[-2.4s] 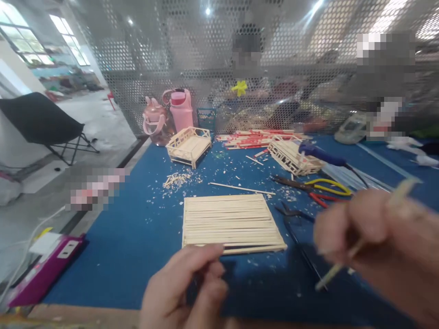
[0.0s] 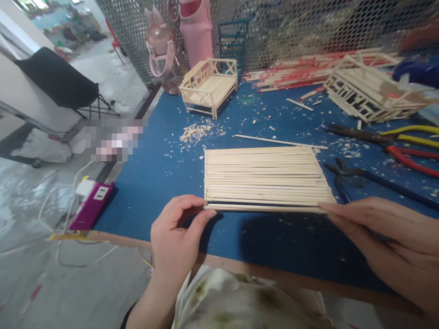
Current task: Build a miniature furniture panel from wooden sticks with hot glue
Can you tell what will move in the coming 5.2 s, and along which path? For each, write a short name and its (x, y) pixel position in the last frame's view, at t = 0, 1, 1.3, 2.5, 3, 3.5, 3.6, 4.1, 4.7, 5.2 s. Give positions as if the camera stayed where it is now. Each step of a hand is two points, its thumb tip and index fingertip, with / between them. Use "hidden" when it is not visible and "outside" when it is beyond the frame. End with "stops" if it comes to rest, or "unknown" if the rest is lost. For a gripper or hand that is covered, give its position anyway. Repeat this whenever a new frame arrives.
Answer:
blue-handled cutting pliers: (357, 181) (357, 181) (357, 181) (357, 181) (357, 181) outside (425, 229) (394, 232) (415, 252) outside
wooden stick: (266, 208) (267, 205) (265, 202) (329, 259) (301, 231) (325, 217) (342, 209) (355, 202) (362, 238) (386, 315)
left hand: (210, 205)/(206, 203) (212, 203)/(188, 178) (214, 197)/(187, 174) (295, 271)/(301, 244) (324, 230)/(321, 244) (378, 209)/(346, 246) (405, 198)/(369, 242) (423, 189)/(394, 236) outside unknown
right hand: (337, 216)/(321, 212) (331, 212)/(311, 207) (338, 206)/(323, 201) outside/(398, 271) (344, 210)/(381, 159) outside/(437, 196) outside/(435, 211) (427, 284)/(399, 209) outside/(384, 239) outside/(394, 261)

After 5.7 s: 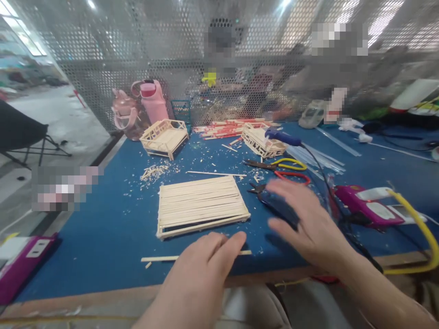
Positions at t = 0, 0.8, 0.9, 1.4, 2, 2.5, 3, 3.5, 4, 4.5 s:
wooden stick: (195, 257) (209, 229) (203, 228) (204, 227) (204, 225) (204, 221) (203, 221) (204, 222) (208, 228) (234, 238)
left hand: (216, 260)/(245, 238) (156, 244)/(137, 221) (161, 242)/(142, 217) (167, 237)/(144, 212) (166, 232)/(143, 210) (169, 228)/(142, 205) (169, 228)/(142, 207) (165, 229)/(139, 208) (191, 251)/(198, 236) (261, 255)/(273, 251)
right hand: (260, 220)/(261, 196) (240, 222)/(236, 224) (239, 221)/(234, 224) (238, 220)/(234, 225) (240, 219)/(235, 223) (248, 211)/(249, 211) (239, 208)/(247, 218) (247, 206)/(245, 214) (254, 226)/(244, 231) (266, 219)/(273, 179)

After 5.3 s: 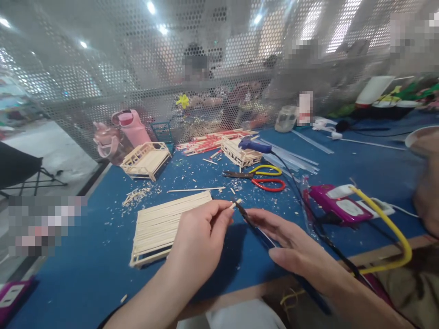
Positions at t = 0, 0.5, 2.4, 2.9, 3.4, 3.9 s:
blue hot glue gun: (254, 144) (254, 144) (243, 145) (224, 182) (183, 261) (173, 264)
blue-handled cutting pliers: (261, 233) (263, 233) (253, 216) stops
wooden stick: (209, 224) (215, 236) hidden (97, 321) (102, 313) (103, 312)
left hand: (229, 208)/(237, 216) (245, 218)/(254, 229) unknown
right hand: (266, 251)/(242, 213) (260, 243)/(238, 223) (240, 146)/(244, 143) unknown

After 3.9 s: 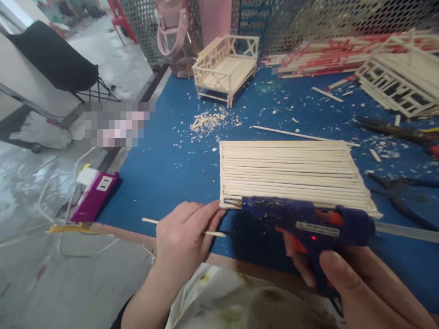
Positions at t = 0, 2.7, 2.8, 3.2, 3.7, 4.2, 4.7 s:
blue hot glue gun: (316, 227) hidden outside outside outside stops
wooden stick: (184, 228) (181, 222) (180, 223) (209, 241) (271, 280) (276, 280) (293, 208)
left hand: (220, 212)/(222, 207) (216, 203)/(203, 207) (215, 203)/(201, 209) unknown

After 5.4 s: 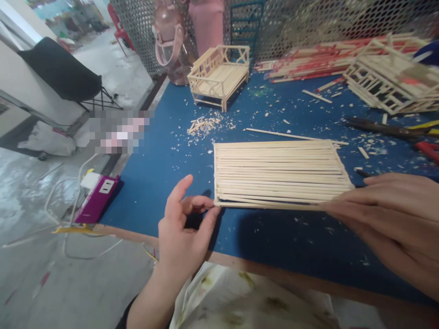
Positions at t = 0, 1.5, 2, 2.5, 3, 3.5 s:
wooden stick: (274, 205) (283, 195) (286, 195) (295, 192) (292, 188) (300, 200)
right hand: (340, 216)/(320, 215) (356, 212)/(323, 197) (380, 209)/(357, 201) (392, 197)/(388, 187) (385, 202)/(375, 189) (384, 213)/(372, 199)

